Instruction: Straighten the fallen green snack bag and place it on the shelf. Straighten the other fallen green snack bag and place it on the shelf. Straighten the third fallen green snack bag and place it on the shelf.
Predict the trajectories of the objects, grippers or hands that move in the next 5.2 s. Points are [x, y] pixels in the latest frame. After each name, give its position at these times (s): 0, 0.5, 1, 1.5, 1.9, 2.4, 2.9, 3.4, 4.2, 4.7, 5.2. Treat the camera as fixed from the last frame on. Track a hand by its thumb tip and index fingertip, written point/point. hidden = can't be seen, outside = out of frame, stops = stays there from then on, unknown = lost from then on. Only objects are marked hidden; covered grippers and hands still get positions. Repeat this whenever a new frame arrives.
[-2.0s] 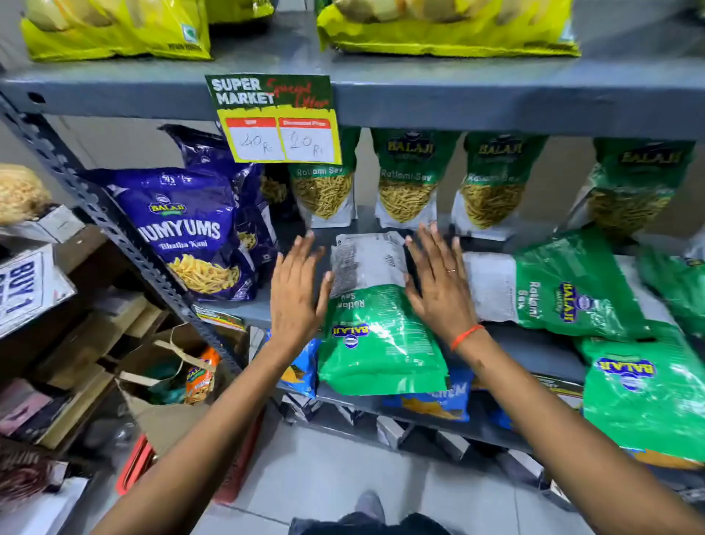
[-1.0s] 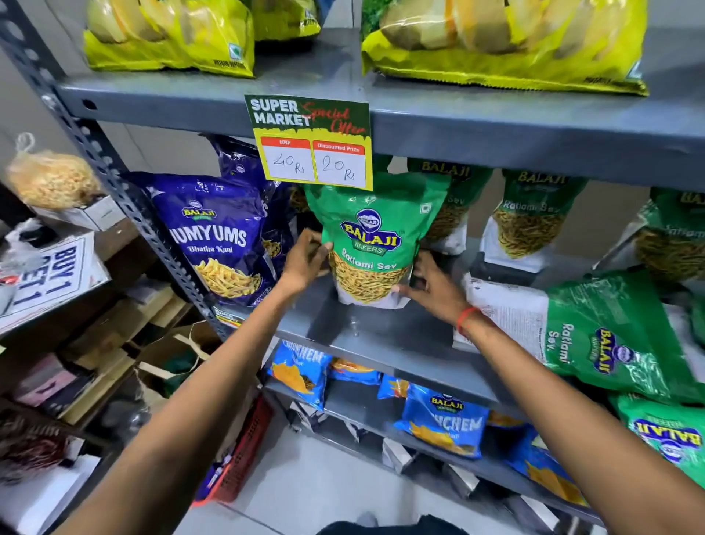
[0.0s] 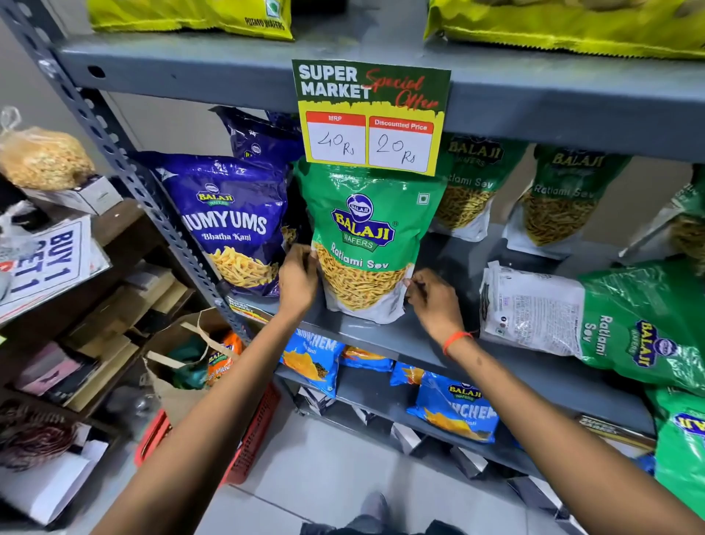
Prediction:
green Balaji Ratlami Sev bag: [600, 320] [600, 320] [573, 315] [576, 318] [590, 288] [535, 250] [511, 249] [524, 266] [538, 270] stops
green Balaji Ratlami Sev bag: [683, 441] [683, 441] [683, 441] [683, 441] [683, 441] [683, 441] [683, 441] [683, 441] outside outside outside
left hand: [309, 251]/[309, 255] [400, 269]/[381, 232] [599, 368]/[581, 329] [603, 373]/[589, 363] [587, 319]/[594, 312] [481, 239]/[494, 240] [487, 278]/[473, 268] [494, 291]/[478, 278] [642, 381]/[648, 361] [684, 352]/[661, 332] [641, 285]/[623, 287]
right hand: [410, 282]/[411, 290] [487, 282]/[489, 261] [630, 330]/[638, 302] [698, 315]/[703, 313] outside [564, 312]/[564, 277] [539, 320]/[558, 291] [540, 339]/[550, 307] outside outside outside

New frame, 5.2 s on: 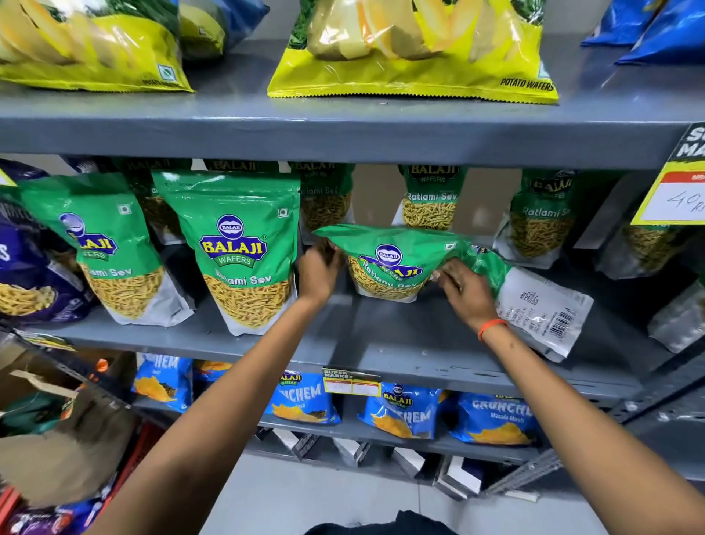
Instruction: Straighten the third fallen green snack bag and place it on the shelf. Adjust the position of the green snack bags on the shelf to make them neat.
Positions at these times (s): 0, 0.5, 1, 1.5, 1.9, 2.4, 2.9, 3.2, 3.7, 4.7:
green Balaji Ratlami Sev bag: [391, 263] [393, 248] [398, 263] stops
green Balaji Ratlami Sev bag: [523, 298] [523, 298] [523, 298] [523, 298] [503, 292] [501, 289] [512, 284] [533, 261] [530, 253] [525, 270]
left hand: [342, 253]/[337, 257] [341, 256]/[337, 261] [359, 296]/[360, 284] [367, 290]/[354, 274] [424, 311]/[381, 286] [464, 318]/[449, 298] [476, 308]/[476, 290] [486, 267]/[492, 261] [491, 231]/[499, 233] [496, 295]/[497, 290]
right hand: [433, 271]/[439, 278] [441, 267]/[443, 276] [441, 285]/[439, 287] [448, 293]/[443, 287] [479, 317]/[486, 304] [484, 315]/[484, 307] [545, 264]/[541, 264] [605, 239]/[593, 241] [611, 243]/[610, 236] [592, 283]/[551, 285]

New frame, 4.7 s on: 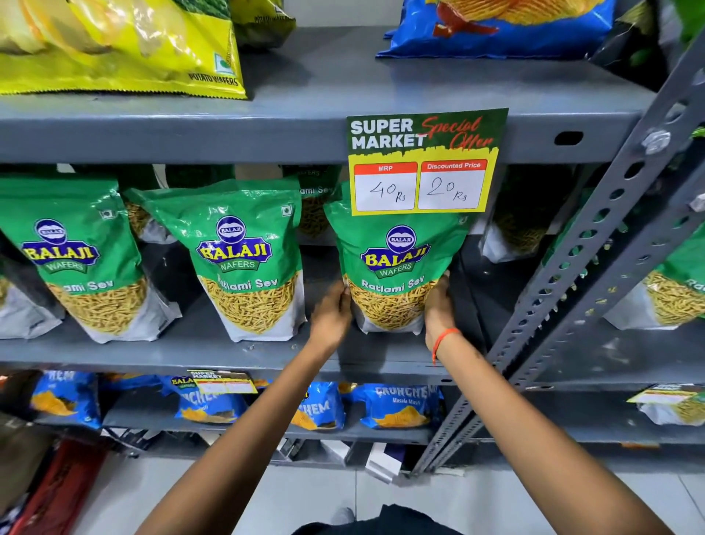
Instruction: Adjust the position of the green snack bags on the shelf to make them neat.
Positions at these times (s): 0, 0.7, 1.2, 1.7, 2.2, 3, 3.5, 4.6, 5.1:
green Balaji Ratlami Sev bag: [79, 259] [79, 259] [79, 259] [79, 259] [79, 259] [79, 259] [79, 259] [126, 256] [77, 254]
green Balaji Ratlami Sev bag: [240, 258] [240, 258] [240, 258] [240, 258] [240, 258] [240, 258] [254, 258] [271, 261] [271, 261]
green Balaji Ratlami Sev bag: [393, 259] [392, 258] [396, 257] [395, 258] [396, 263] [427, 273] stops
left hand: [351, 286]/[358, 281] [344, 289]/[346, 288] [342, 272]/[344, 277] [342, 251]/[346, 256] [376, 293]/[366, 275] [228, 290]/[189, 256] [227, 302]/[220, 277] [83, 295]/[81, 278] outside
right hand: [442, 269]/[415, 273] [452, 276]/[443, 272] [454, 274]/[448, 270] [458, 261]/[452, 257] [450, 272]/[448, 270] [267, 275]/[302, 256] [296, 282]/[304, 277] [145, 280]/[146, 271] [35, 251]/[81, 228]

